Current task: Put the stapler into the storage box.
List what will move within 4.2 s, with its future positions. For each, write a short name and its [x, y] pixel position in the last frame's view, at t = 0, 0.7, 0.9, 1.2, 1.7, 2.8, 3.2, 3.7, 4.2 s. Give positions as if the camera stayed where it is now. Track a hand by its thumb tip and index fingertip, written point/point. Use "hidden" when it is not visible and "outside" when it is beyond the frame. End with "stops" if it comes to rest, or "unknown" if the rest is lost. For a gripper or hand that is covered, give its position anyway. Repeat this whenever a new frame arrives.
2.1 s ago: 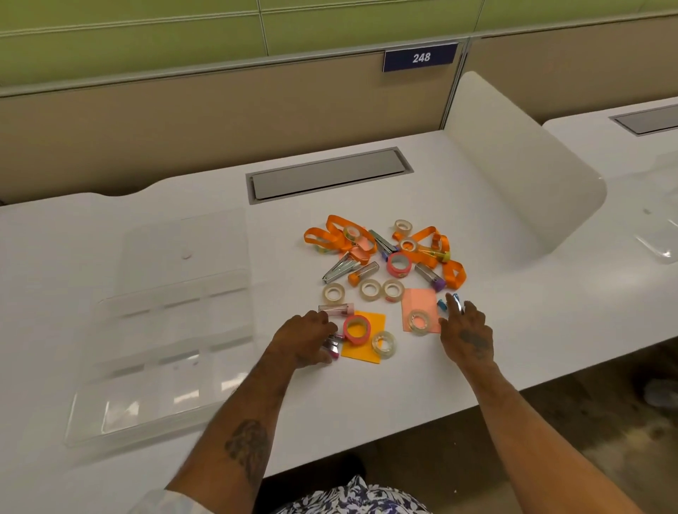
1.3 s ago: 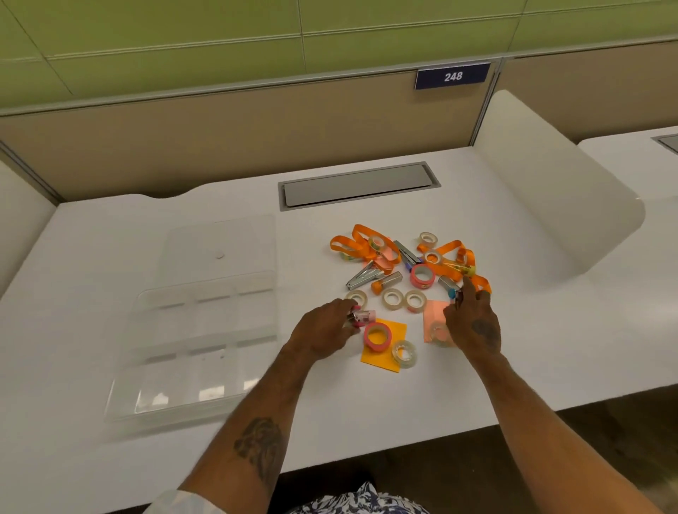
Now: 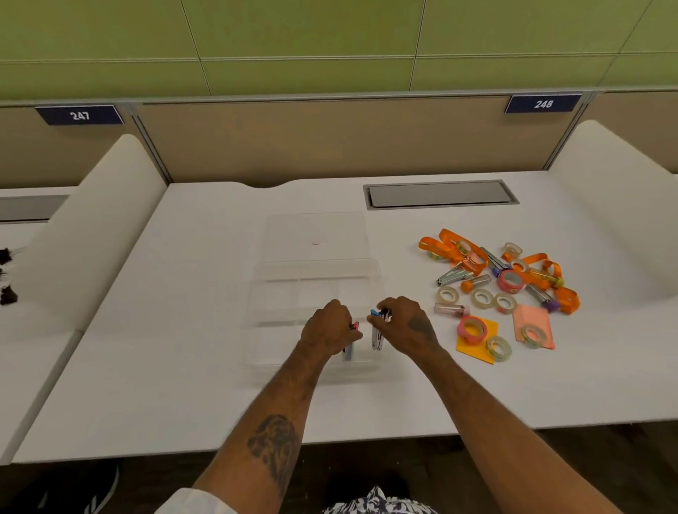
silver metal stapler: [452, 276] [452, 276] [452, 276] [452, 276] [452, 276] [461, 273] [455, 261] [399, 256] [357, 313]
purple-tipped metal stapler: [493, 262] [493, 262] [493, 262] [493, 262] [493, 262] [497, 253] [507, 235] [425, 261] [380, 298]
left hand: [363, 332]/[344, 329] [347, 315]/[338, 292] [353, 309]/[340, 274] [376, 304]/[359, 269] [443, 279]/[425, 251] [463, 279]/[450, 265] [459, 265]/[446, 255] [407, 260]/[397, 234] [366, 305]/[360, 299]
right hand: [370, 316]/[380, 307] [372, 309]/[383, 304] [382, 304]/[394, 283] [419, 303]/[432, 278] [478, 281]/[486, 275] [498, 259]/[505, 252] [497, 231]/[511, 222] [426, 246]/[432, 240] [380, 278]/[381, 279]

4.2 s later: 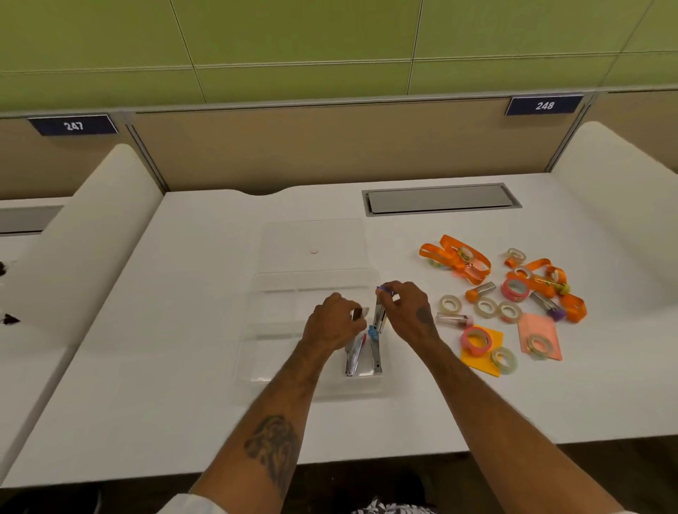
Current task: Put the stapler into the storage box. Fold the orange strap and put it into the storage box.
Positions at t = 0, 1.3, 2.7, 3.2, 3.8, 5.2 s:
silver metal stapler: [357, 326] [354, 354] stops
purple-tipped metal stapler: [380, 311] [368, 354] stops
orange lanyard strap: [456, 259] [456, 259] [453, 254] [457, 237] [390, 228] [351, 270]
left hand: [365, 318]/[359, 311] [369, 314]/[352, 273] [440, 263]/[438, 258] [444, 234]/[436, 232] [397, 197]/[386, 197] [341, 254]/[348, 247]
right hand: [380, 290]/[381, 291] [396, 314]/[411, 285] [482, 262]/[480, 263] [476, 208]/[474, 207] [400, 204]/[395, 193] [342, 277]/[347, 269]

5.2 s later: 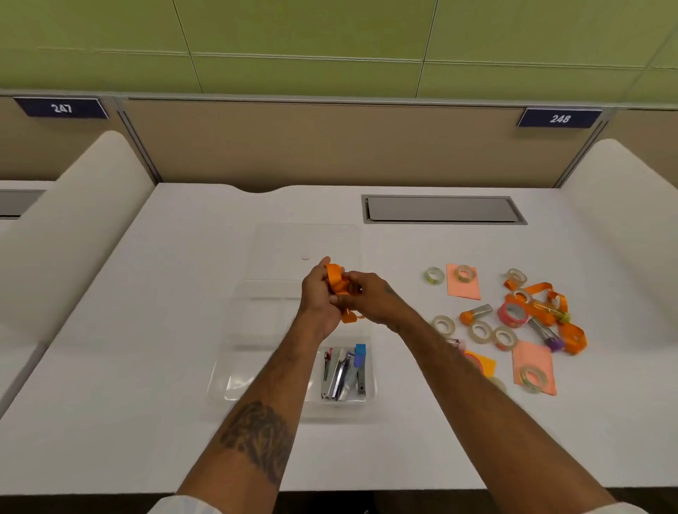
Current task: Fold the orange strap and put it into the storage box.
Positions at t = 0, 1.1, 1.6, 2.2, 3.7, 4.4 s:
orange lanyard strap: [339, 286] [337, 314] [343, 315] stops
orange lanyard strap: [547, 312] [547, 312] [547, 312] [547, 312] [558, 299] [576, 251]
left hand: [329, 269]/[337, 261] [320, 321]/[305, 307] [328, 311]/[314, 289] [443, 297]/[425, 265] [509, 298]/[506, 285] [516, 295]/[505, 277]
right hand: [328, 296]/[335, 285] [338, 304]/[347, 295] [365, 305]/[384, 280] [500, 313]/[513, 308] [602, 284]/[593, 284] [651, 213]/[633, 215]

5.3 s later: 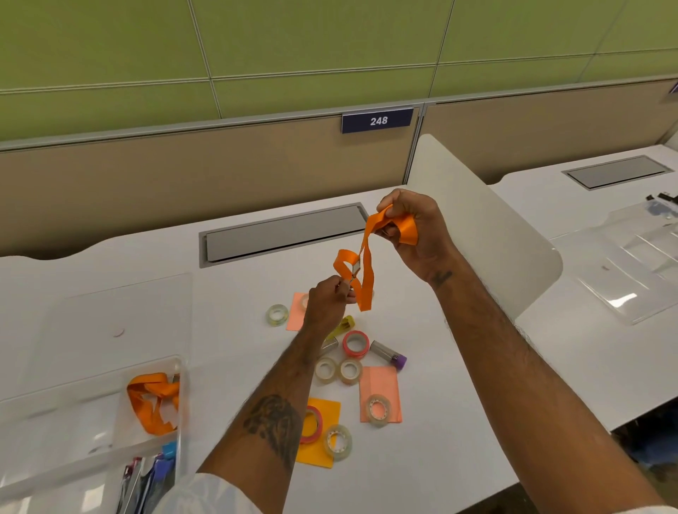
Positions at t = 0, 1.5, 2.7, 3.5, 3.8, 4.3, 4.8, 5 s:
orange lanyard strap: [368, 249] [121, 365] [138, 402] [143, 408] [146, 407] [145, 401] [138, 405] [151, 400]
left hand: [346, 277]/[352, 291] [77, 349]/[80, 328] [83, 441]/[78, 385] [86, 437]/[82, 389] [88, 435]/[81, 389] [90, 434]/[84, 389] [81, 438]/[74, 388] [70, 446]/[56, 394]
right hand: [390, 209]/[377, 212] [130, 345]/[110, 362] [124, 390]/[147, 387] [137, 442]/[144, 396] [158, 432]/[163, 415] [131, 405]/[154, 390] [131, 417]/[147, 392] [103, 419]/[132, 368]

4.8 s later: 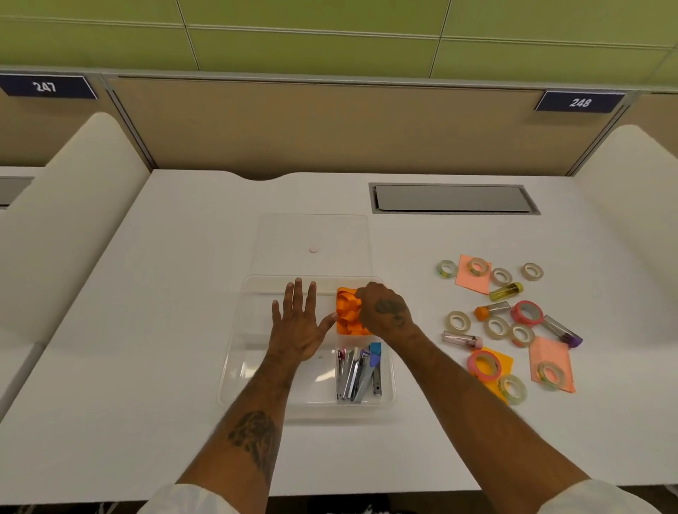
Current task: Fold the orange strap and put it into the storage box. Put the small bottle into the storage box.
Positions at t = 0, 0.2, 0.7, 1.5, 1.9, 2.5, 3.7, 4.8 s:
small bottle with pink cap: [462, 339] [462, 339] [462, 339] [462, 339] [469, 342] [464, 301] [299, 309] [311, 311]
small bottle with orange cap: [493, 311] [493, 311] [493, 311] [493, 311] [488, 311] [485, 281] [322, 306] hidden
left hand: [336, 315]/[309, 280] [333, 317]/[308, 279] [360, 330]/[343, 287] [461, 347]/[471, 317] [465, 347]/[476, 328] [464, 315]/[463, 291] [304, 318]/[298, 299] [390, 298]/[372, 258]
right hand: [354, 313]/[360, 299] [348, 306]/[360, 276] [397, 321]/[410, 291] [498, 322]/[493, 297] [505, 325]/[493, 313] [488, 298]/[481, 275] [319, 309]/[322, 300] [421, 301]/[437, 273]

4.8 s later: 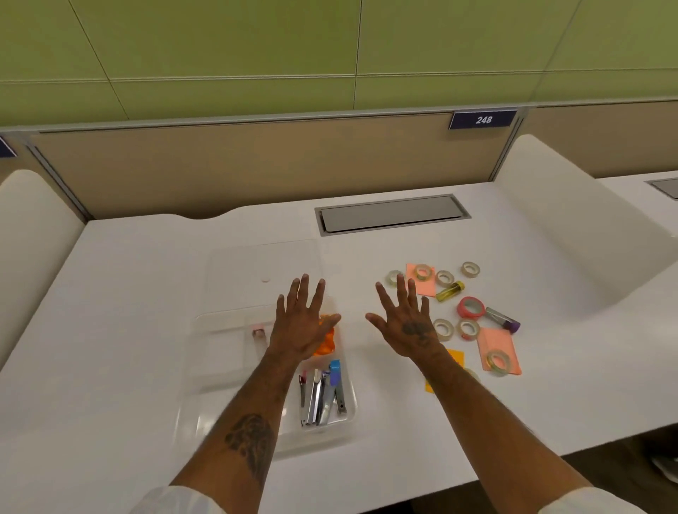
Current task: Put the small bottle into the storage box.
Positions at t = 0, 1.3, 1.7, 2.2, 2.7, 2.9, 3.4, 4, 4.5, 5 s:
small bottle with yellow cap: [450, 290] [454, 289] [449, 288] [421, 265] [310, 291] [270, 307] [259, 340] [254, 352] stops
small bottle with purple cap: [502, 320] [505, 299] [508, 288] [472, 280] [351, 294] [320, 300] [287, 321] [266, 343] stops
left hand: [338, 314]/[319, 278] [459, 298]/[451, 277] [448, 292]/[443, 275] [430, 279]/[428, 249] [319, 289]/[313, 272] [281, 309]/[273, 293] [266, 334]/[254, 319] [253, 328]/[235, 301] [284, 339]/[266, 303] [354, 333]/[336, 297]
right hand: [370, 312]/[382, 284] [515, 307]/[515, 299] [509, 293]/[516, 287] [467, 280]/[477, 271] [347, 291]/[353, 278] [312, 302]/[317, 288] [275, 322]/[281, 310] [284, 318]/[294, 295] [319, 334]/[337, 299] [389, 329]/[400, 302]

